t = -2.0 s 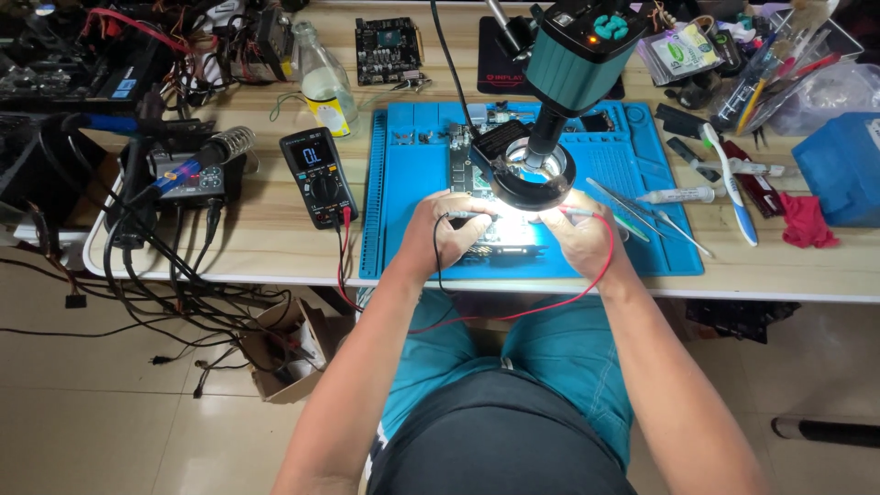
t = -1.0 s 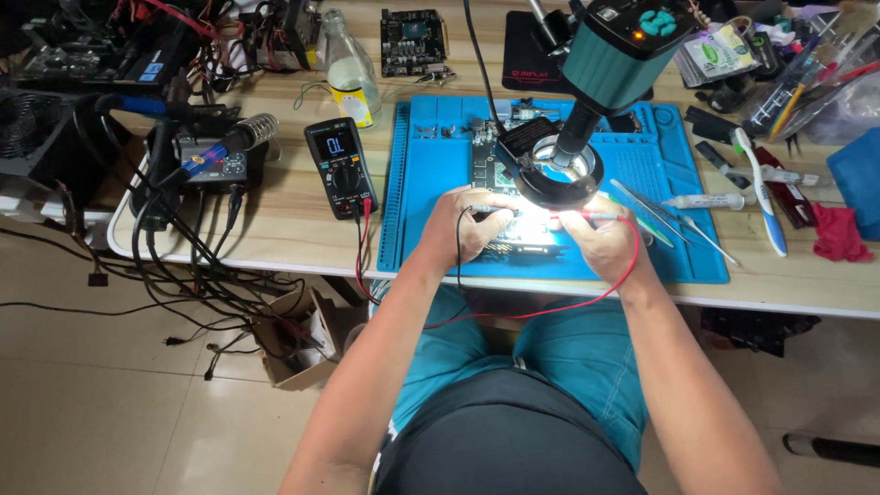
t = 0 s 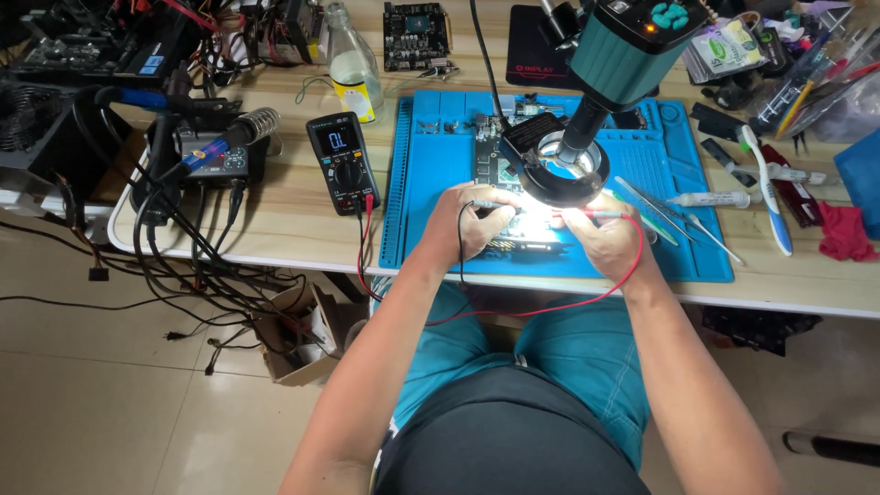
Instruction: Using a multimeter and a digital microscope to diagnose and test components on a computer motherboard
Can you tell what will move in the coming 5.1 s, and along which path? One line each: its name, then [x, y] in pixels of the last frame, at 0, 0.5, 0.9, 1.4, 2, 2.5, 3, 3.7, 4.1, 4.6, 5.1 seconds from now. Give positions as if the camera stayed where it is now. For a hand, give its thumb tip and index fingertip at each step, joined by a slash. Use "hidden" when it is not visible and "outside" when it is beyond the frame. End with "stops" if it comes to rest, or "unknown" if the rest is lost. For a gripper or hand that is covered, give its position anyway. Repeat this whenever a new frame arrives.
right hand: [552, 205]/[552, 201] [554, 204]/[554, 202] [557, 205]/[554, 211] [556, 202]/[553, 206] [555, 206]/[555, 210] [553, 203]/[552, 206] [556, 206]/[554, 206] [558, 207]/[556, 203] [559, 204]/[553, 209] [559, 202]/[555, 209] [570, 205]/[563, 211]

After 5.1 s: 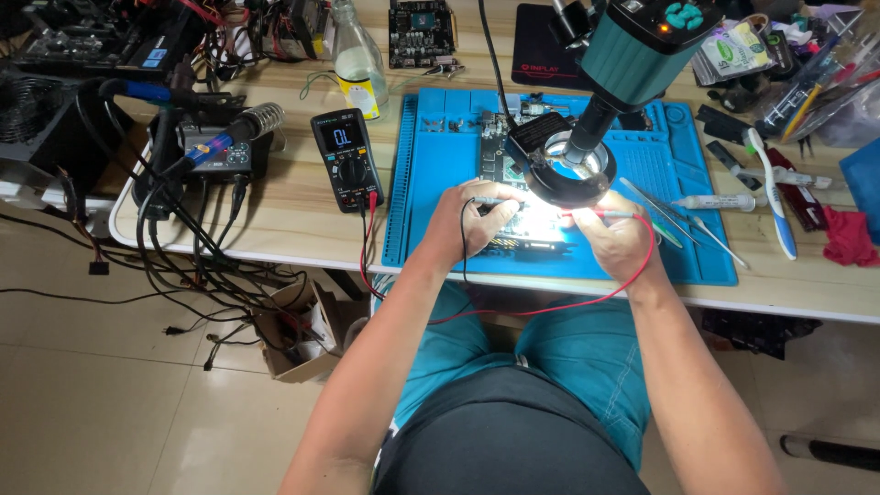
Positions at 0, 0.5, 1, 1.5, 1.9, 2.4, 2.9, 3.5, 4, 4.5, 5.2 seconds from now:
red multimeter probe: [602, 213] [601, 214] [601, 214] [601, 214] [602, 214] [596, 221] [593, 243] [596, 245] [601, 233] stops
right hand: [575, 205]/[567, 212] [565, 205]/[560, 210] [559, 205]/[558, 204] [560, 206]/[558, 200] [567, 205]/[559, 211] [558, 224]/[575, 212] [549, 247]/[562, 243] [548, 243]/[557, 239] [561, 212]/[566, 193] [570, 223]/[569, 223] [570, 225]/[568, 226]

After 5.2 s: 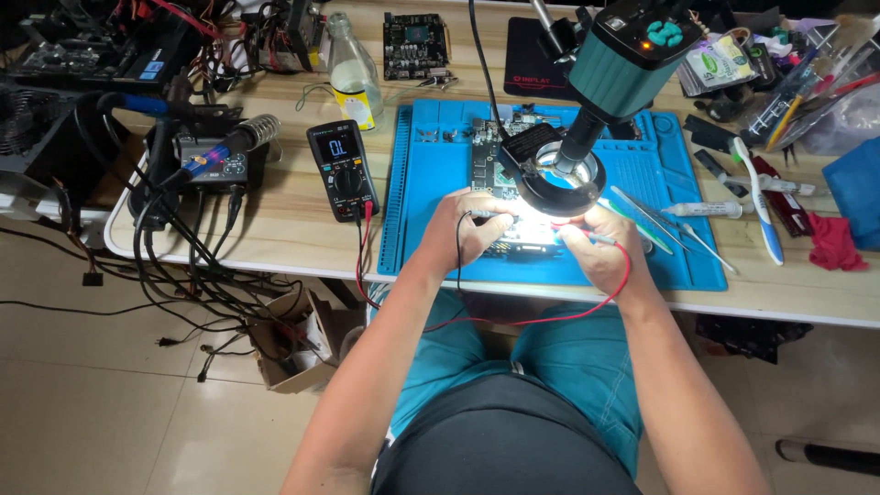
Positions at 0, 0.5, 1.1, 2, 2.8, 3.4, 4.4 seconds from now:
black multimeter probe: [488, 214] [490, 216] [489, 216] [491, 216] [478, 201] [454, 190] [454, 198]
red multimeter probe: [588, 234] [587, 234] [585, 234] [586, 234] [604, 234] [573, 262] [572, 270]
left hand: [510, 219]/[516, 213] [510, 223]/[520, 216] [509, 221]/[521, 214] [512, 222]/[521, 213] [501, 202]/[513, 195] [469, 174]/[481, 169] [484, 185]/[466, 156]
right hand: [562, 230]/[561, 232] [561, 230]/[561, 231] [560, 232]/[560, 231] [557, 230]/[559, 229] [572, 214]/[569, 228] [538, 256]/[541, 237] [539, 249]/[538, 236]

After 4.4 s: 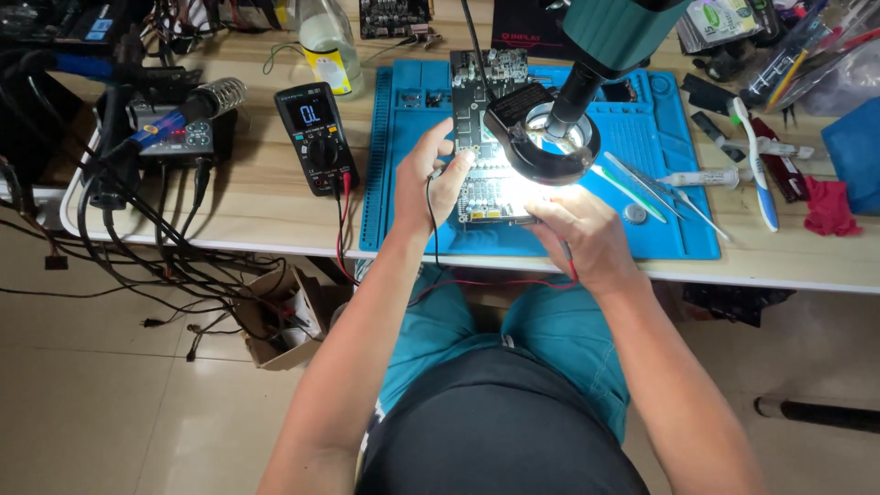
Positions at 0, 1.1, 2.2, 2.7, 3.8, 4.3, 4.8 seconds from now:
left hand: [470, 153]/[450, 121] [470, 148]/[466, 116] [461, 150]/[468, 125] stops
right hand: [528, 220]/[527, 206] [519, 234]/[522, 213] [519, 239]/[526, 217] [525, 234]/[532, 217] [518, 237]/[530, 215] stops

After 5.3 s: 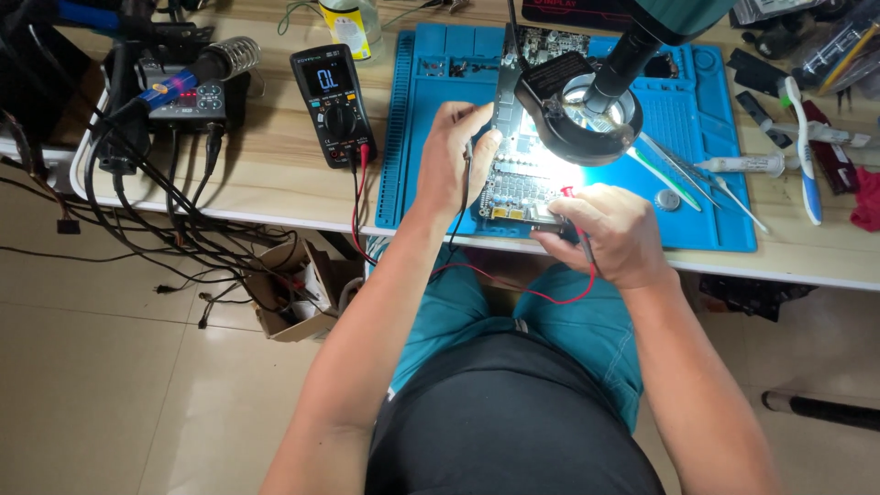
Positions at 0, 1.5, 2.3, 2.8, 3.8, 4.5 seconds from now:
black multimeter probe: [469, 148] [489, 153] [478, 142] [478, 145] [485, 154] [478, 148]
left hand: [494, 131]/[494, 107] [496, 142]/[500, 122] [487, 128]/[504, 106] [492, 136]/[505, 132] [498, 152]/[496, 143] [487, 140]/[493, 133]
right hand: [538, 229]/[553, 209] [542, 229]/[556, 214] [540, 230]/[549, 212] [543, 230]/[544, 207] [557, 215]/[554, 190] [556, 215]/[552, 197]

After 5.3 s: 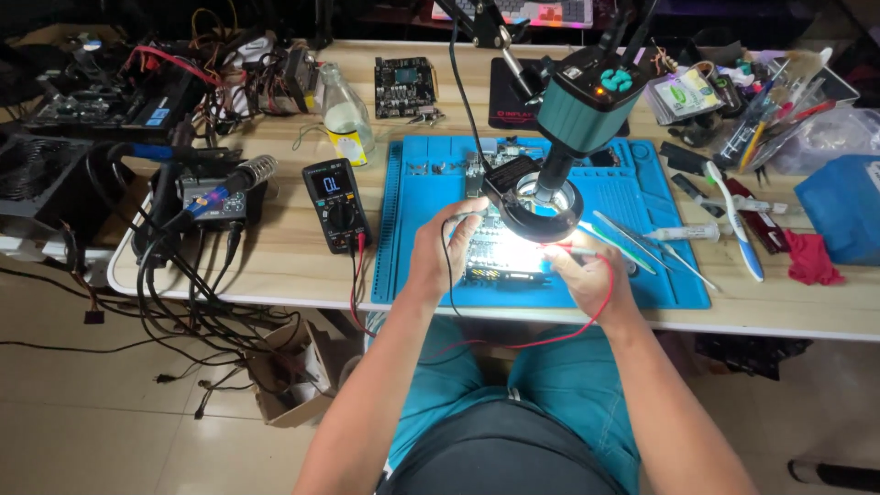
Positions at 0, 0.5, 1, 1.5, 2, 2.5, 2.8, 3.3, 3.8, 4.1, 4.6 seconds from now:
black multimeter probe: [463, 216] [474, 232] [478, 236] [484, 246] [486, 251] [488, 252] [490, 253] [492, 249] [483, 245] [480, 244] [474, 242]
red multimeter probe: [573, 250] [575, 248] [577, 248] [581, 249] [580, 251] [578, 252] [578, 251] [582, 264] [555, 282] [558, 286] [563, 284]
left hand: [480, 218]/[487, 206] [496, 233]/[499, 229] [503, 241]/[504, 238] [505, 252]/[507, 250] [510, 259]/[513, 254] [514, 261]/[518, 256] [514, 261]/[518, 253] [514, 255]/[517, 248] [510, 248]/[502, 250] [511, 248]/[495, 256] [507, 247]/[509, 248]
right hand: [545, 251]/[546, 256] [546, 249]/[553, 260] [546, 244]/[553, 255] [543, 245]/[551, 255] [546, 245]/[554, 254] [543, 244]/[551, 254] [547, 244]/[552, 255] [551, 253]/[553, 257] [534, 279]/[526, 263] stops

